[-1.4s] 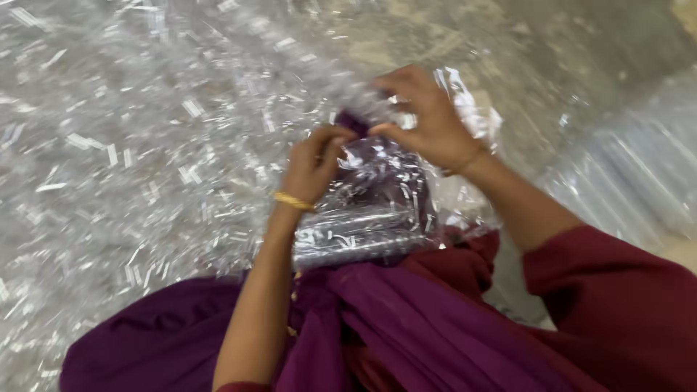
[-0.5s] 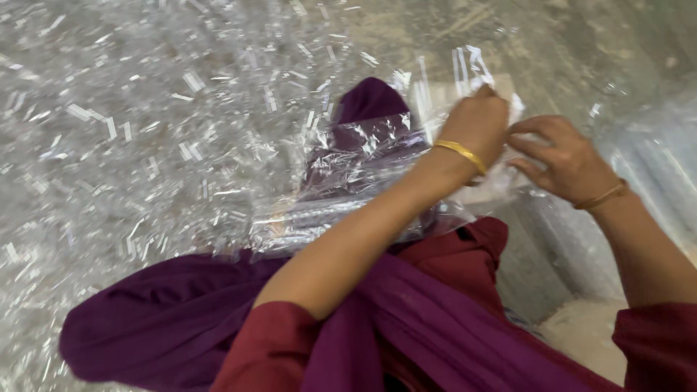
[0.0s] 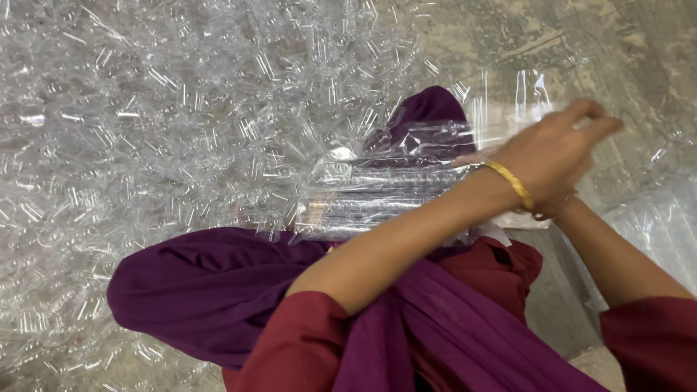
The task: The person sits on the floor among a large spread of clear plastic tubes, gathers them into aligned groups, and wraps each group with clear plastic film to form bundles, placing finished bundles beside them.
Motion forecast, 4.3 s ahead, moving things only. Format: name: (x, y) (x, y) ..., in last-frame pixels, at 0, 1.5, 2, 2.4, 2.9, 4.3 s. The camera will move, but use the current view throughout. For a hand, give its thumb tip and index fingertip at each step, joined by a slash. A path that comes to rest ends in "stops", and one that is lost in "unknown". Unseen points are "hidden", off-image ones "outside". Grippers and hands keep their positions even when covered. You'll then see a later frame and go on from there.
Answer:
clear plastic bag of stacked tubes: (387, 191) (366, 201) stops
stack of clear plastic tubes: hidden (206, 125) (217, 126) (205, 132) (225, 129) (224, 118)
left hand: (570, 151)/(610, 125) (203, 144)/(192, 119) (220, 152)/(202, 113) (210, 146)/(197, 118) (218, 154)/(210, 123) (223, 151)/(217, 126)
right hand: (487, 180)/(473, 155) (288, 53)/(280, 31) (234, 94)/(227, 81) (273, 99)/(258, 87) (242, 97)/(234, 99) (259, 38)/(275, 23)

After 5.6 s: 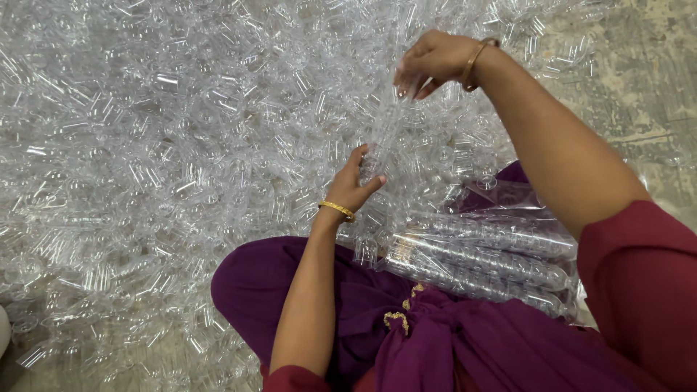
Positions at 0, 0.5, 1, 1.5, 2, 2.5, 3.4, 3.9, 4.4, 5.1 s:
clear plastic bag of stacked tubes: (482, 256) (482, 256) (482, 256) (482, 256) (482, 256) (482, 256) (470, 240) (478, 247) stops
stack of clear plastic tubes: (387, 125) (370, 120) (375, 104) (399, 112) (597, 142) outside (506, 220) hidden hidden hidden
left hand: (384, 180)/(366, 146) (372, 182)/(356, 154) (370, 182)/(354, 150) (384, 195)/(371, 160) (568, 184)/(565, 143) (660, 222)/(676, 197) outside (526, 154)/(559, 140) (391, 169)/(386, 142) (364, 145)/(366, 131)
right hand: (399, 59)/(400, 76) (368, 66)/(376, 64) (412, 8)/(405, 9) (469, 31)/(447, 40) (581, 192)/(611, 147) outside (611, 268)/(608, 245) outside (489, 148)/(502, 125) (420, 127)/(400, 104)

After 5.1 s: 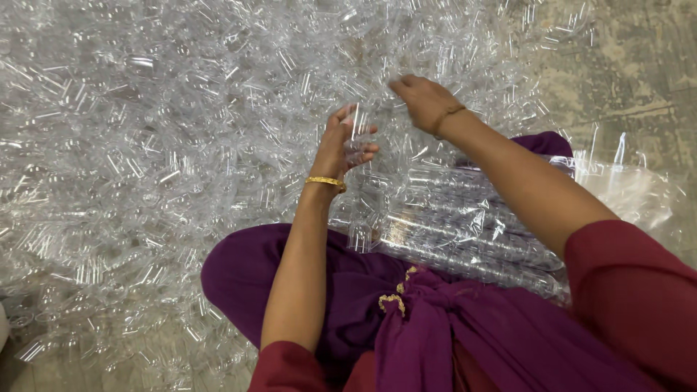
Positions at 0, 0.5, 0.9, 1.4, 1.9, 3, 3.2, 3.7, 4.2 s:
stack of clear plastic tubes: (357, 131) (357, 134) (346, 125) (351, 131) (349, 119) (298, 91) (306, 86) (326, 89) (343, 76)
left hand: (348, 119)/(352, 105) (353, 122)/(342, 95) (317, 106)/(340, 95) (326, 106)/(331, 97) (313, 102)/(339, 83) (326, 126)/(277, 85) (332, 126)/(281, 85) (333, 138)/(307, 98) (331, 143)/(309, 101)
right hand: (409, 100)/(387, 76) (361, 79)/(375, 77) (364, 85)/(360, 86) (373, 66)/(376, 74) (382, 32)/outside (380, 67)/(371, 57) (396, 62)/(386, 62) (423, 23)/(414, 18) (384, 130)/(379, 124)

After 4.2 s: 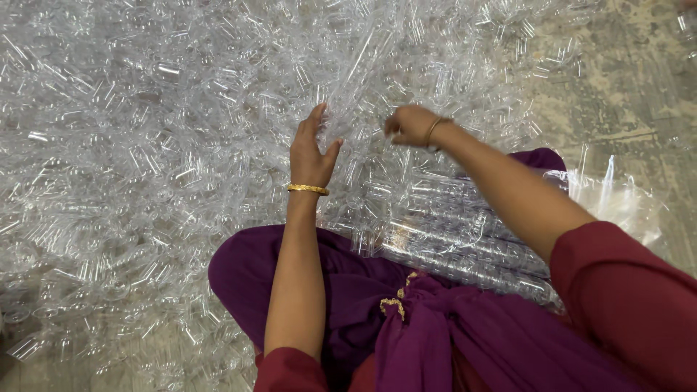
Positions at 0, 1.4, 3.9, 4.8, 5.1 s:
clear plastic bag of stacked tubes: (470, 231) (470, 231) outside (558, 227) outside
stack of clear plastic tubes: (354, 82) (443, 62) hidden hidden hidden
left hand: (340, 143)/(322, 102) (459, 119)/(431, 70) outside (527, 223)/(518, 187) (622, 264)/(657, 255)
right hand: (389, 135)/(384, 130) (461, 131)/(466, 95) unknown

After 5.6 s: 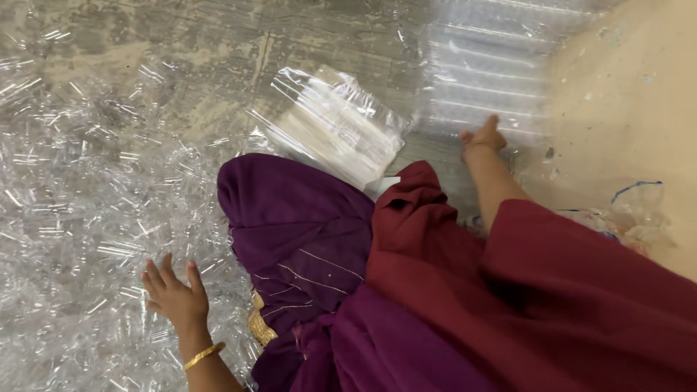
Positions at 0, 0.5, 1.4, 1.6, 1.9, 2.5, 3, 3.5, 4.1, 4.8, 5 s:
empty clear plastic bag: hidden (331, 122) (266, 191) (194, 301) (194, 301) (174, 318) (168, 323) (237, 311) (229, 305) (220, 284) (172, 335)
left hand: (192, 257)/(165, 249) (194, 251)/(169, 245) (178, 272)/(186, 257) (138, 386)/(140, 369) outside/(133, 376) (125, 391)/(126, 363) (127, 389)/(119, 368) (142, 363)/(140, 337) (142, 359)/(140, 335) (182, 324)/(149, 322) (127, 388)/outside
right hand: (500, 106)/(491, 127) (399, 142)/(407, 129) (221, 259)/(209, 256) (207, 221)/(200, 217) (216, 226)/(203, 210) (147, 286)/(131, 287) (152, 281)/(150, 281) (145, 321)/(145, 315) (155, 298)/(176, 291) (155, 316)/(155, 310) (163, 255)/(167, 254)

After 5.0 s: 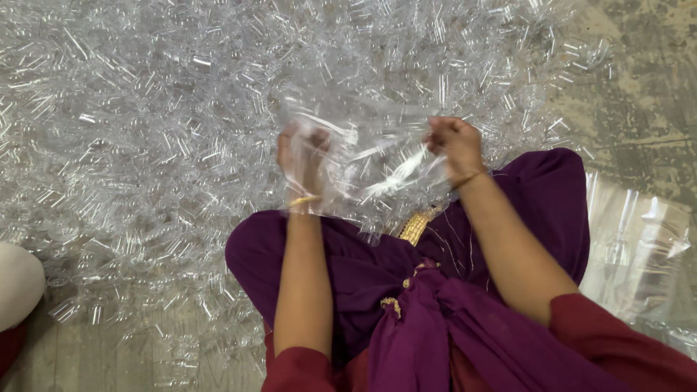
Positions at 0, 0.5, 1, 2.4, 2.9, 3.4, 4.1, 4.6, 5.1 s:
empty clear plastic bag: (365, 152) (330, 95) (321, 115) (404, 113) (555, 164) (548, 229) (539, 240) (503, 240) (246, 359)
left hand: (323, 135)/(310, 123) (323, 128)/(323, 119) (361, 149)/(369, 148) (492, 180)/(528, 124) (602, 268)/outside (407, 45)/(398, 45) (417, 57)/(412, 69) (351, 120)/(342, 118) (325, 86)/(315, 59)
right hand: (433, 121)/(432, 124) (438, 144)/(439, 142) (429, 145)/(435, 145) (447, 96)/(443, 60) (430, 74)/outside (394, 130)/(415, 64) (377, 183)/(387, 171) (388, 248)/(387, 242) outside

